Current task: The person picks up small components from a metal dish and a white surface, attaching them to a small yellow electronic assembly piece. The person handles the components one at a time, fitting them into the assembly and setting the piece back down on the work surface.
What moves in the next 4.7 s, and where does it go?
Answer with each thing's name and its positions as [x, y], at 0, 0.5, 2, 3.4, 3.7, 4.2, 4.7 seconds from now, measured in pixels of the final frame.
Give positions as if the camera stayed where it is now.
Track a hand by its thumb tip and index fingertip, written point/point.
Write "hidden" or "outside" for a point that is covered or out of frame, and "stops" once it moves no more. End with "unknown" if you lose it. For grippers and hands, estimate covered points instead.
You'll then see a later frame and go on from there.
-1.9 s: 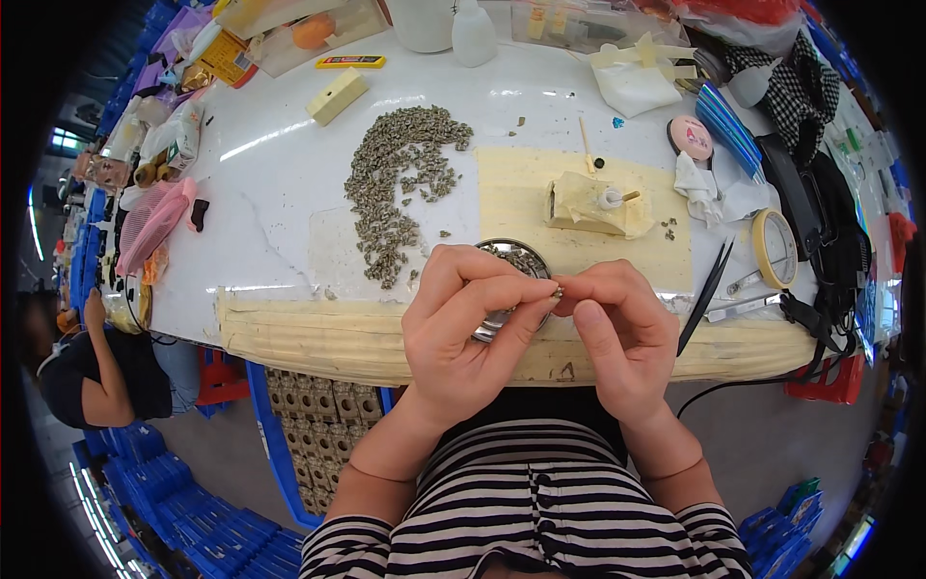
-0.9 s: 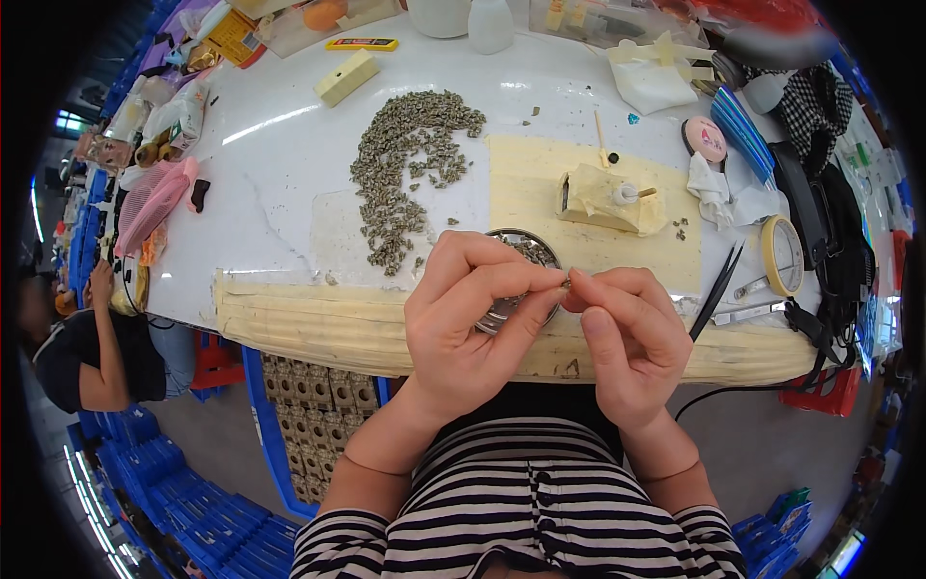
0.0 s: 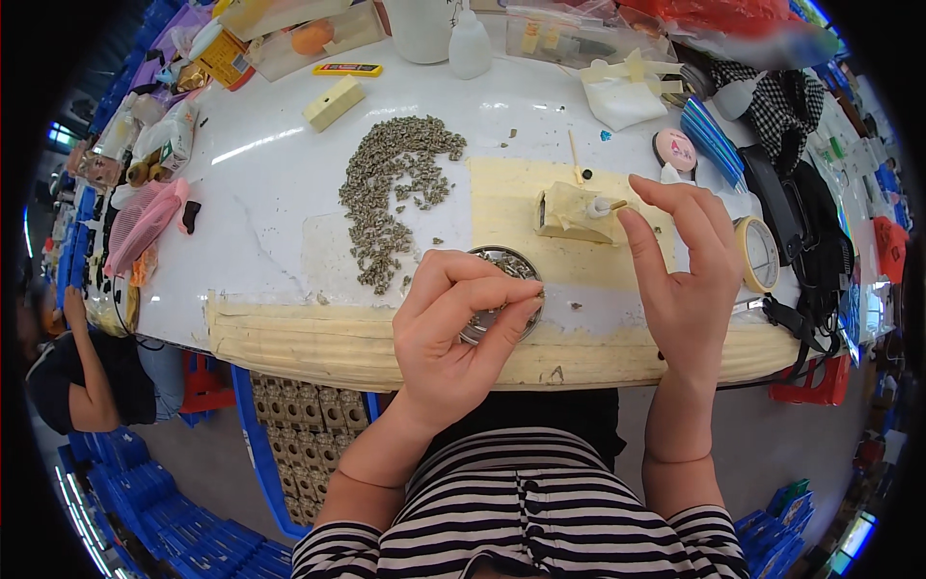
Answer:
thin wooden applicator stick: [616, 206] [639, 267] [588, 284] [618, 206] stops
right hand: [631, 217]/[644, 187] [640, 259]/[649, 249] [618, 282]/[609, 265] [545, 319]/[544, 305] [556, 315]/[566, 288] [546, 319]/[545, 300] [543, 319]/[549, 295]

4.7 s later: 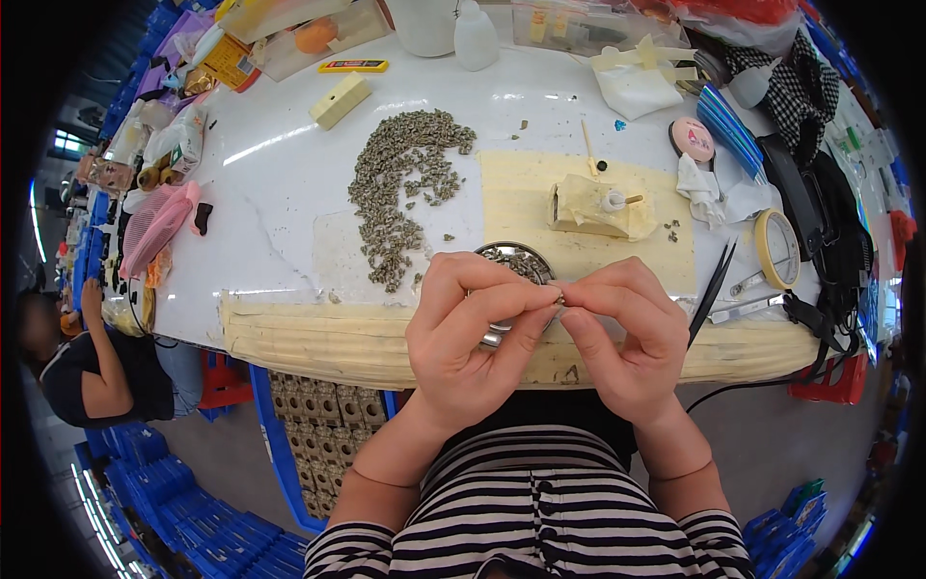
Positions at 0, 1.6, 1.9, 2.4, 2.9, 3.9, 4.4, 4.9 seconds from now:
right hand: [556, 317]/[563, 292] [562, 323]/[570, 288] [564, 313]/[567, 301] [570, 311]/[572, 288] [568, 321]/[574, 298] [567, 303]/[564, 291] [568, 307]/[569, 307] [579, 302]/[572, 286]

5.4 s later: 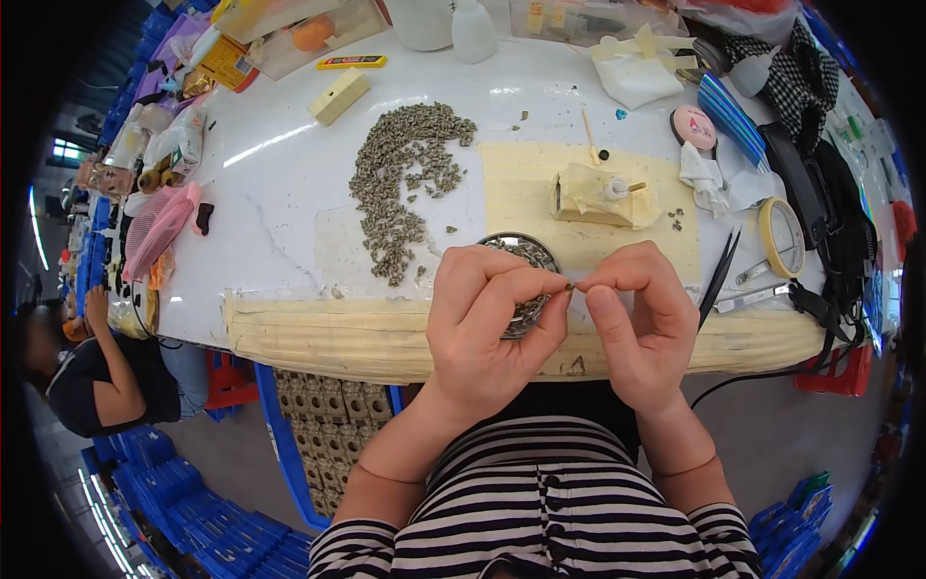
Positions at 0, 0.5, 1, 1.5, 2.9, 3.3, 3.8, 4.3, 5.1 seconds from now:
thin wooden applicator stick: [635, 187] [635, 187] [635, 187] [635, 187] [635, 187] [635, 187] [635, 187] [634, 186] [599, 273]
left hand: [554, 292]/[551, 280] [558, 300]/[557, 288] [557, 296]/[556, 284] [565, 301]/[567, 281] [556, 296]/[556, 280] [551, 293]/[551, 278] [546, 291]/[543, 277] [535, 292]/[532, 276] [550, 294]/[550, 277]
right hand: [582, 294]/[586, 287] [576, 289]/[574, 286] [583, 289]/[590, 287] [584, 290]/[592, 290] [589, 303]/[585, 287] [571, 323]/[567, 295] [662, 225]/[669, 198] [645, 194]/[655, 184] [630, 267]/[622, 247]

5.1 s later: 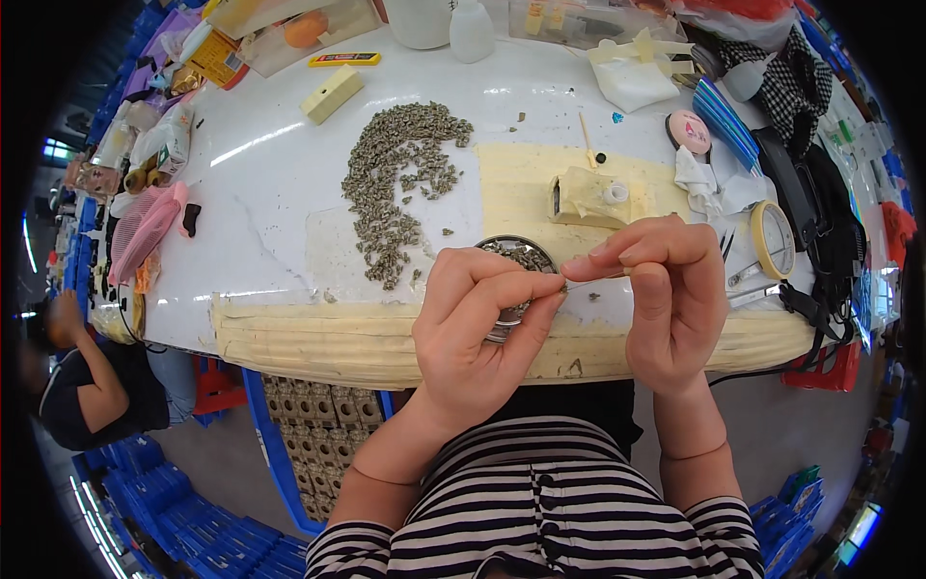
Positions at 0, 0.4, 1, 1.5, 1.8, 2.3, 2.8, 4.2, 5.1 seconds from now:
small metal component: [564, 288] [563, 288] [562, 288] [560, 289] [555, 283] [560, 287] [559, 285] [573, 293] [586, 310]
thin wooden applicator stick: [602, 278] [600, 277] [598, 278] [655, 212] [633, 188] stops
right hand: [633, 272]/[624, 253] [624, 272]/[619, 256] [619, 274]/[616, 257] [679, 206]/[683, 206] [645, 185]/[656, 180] [565, 291]/[571, 285] [568, 303]/[570, 279] [569, 310]/[585, 293] [569, 320]/[577, 306]

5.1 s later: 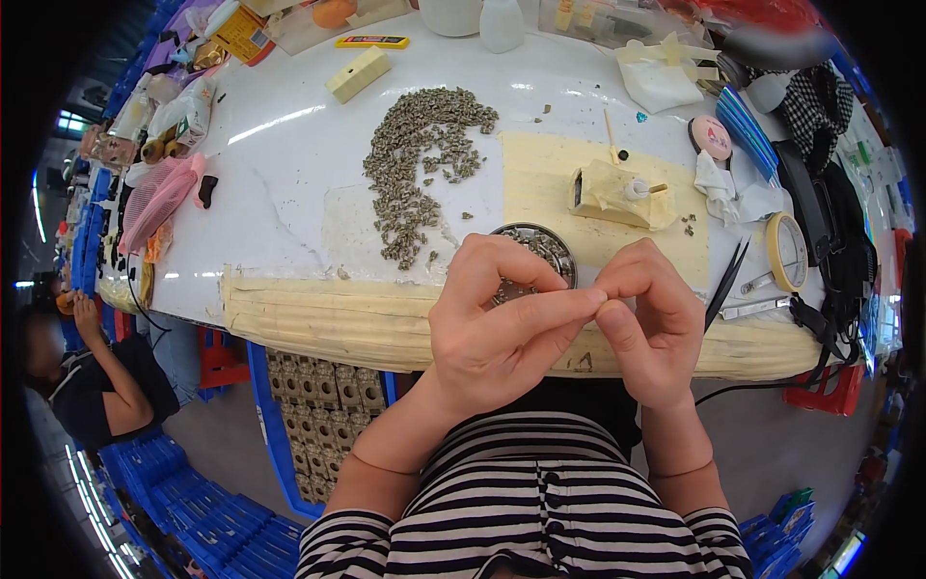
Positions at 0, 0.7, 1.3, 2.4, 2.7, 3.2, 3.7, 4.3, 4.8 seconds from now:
small metal component: [602, 303] [597, 302] [590, 292] [596, 291] [586, 279] [596, 295] [592, 297] [583, 285] [589, 294]
left hand: [574, 312]/[592, 292] [571, 308]/[586, 291] [568, 299]/[574, 282] [573, 296]/[575, 284] [565, 288]/[569, 274] [572, 300]/[582, 286] stops
right hand: [584, 311]/[593, 298] [579, 309]/[588, 297] [579, 297]/[593, 281] [594, 289]/[598, 287] [587, 310]/[592, 286] [580, 301]/[595, 285] [582, 302]/[589, 280] [573, 316]/[586, 293] [579, 305]/[589, 277]

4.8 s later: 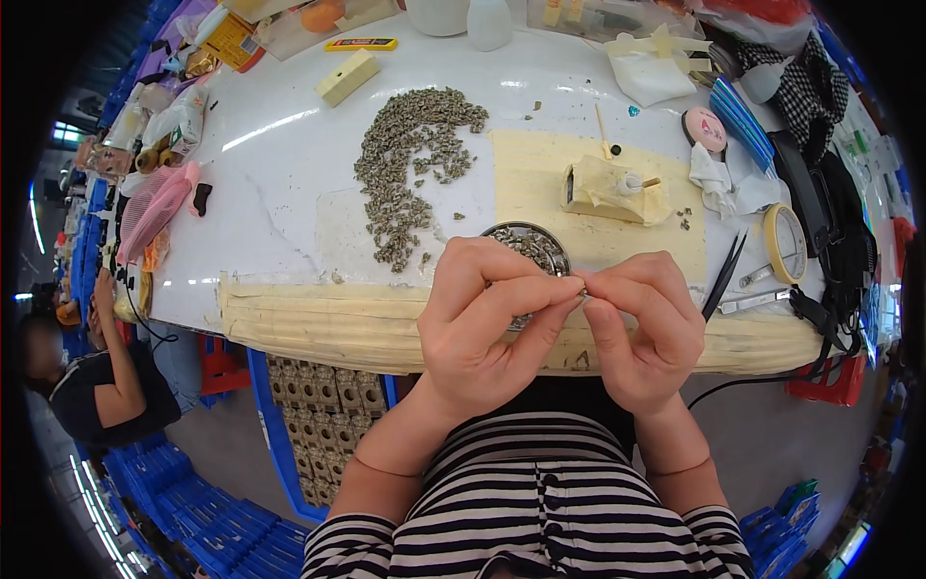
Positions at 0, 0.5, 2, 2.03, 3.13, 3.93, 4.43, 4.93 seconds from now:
right hand: [573, 304]/[582, 275] [574, 303]/[592, 286] [581, 305]/[593, 285] [580, 305]/[592, 283] [570, 299]/[582, 279] [568, 298]/[585, 285] [573, 294]/[595, 290] [588, 290]/[592, 292]

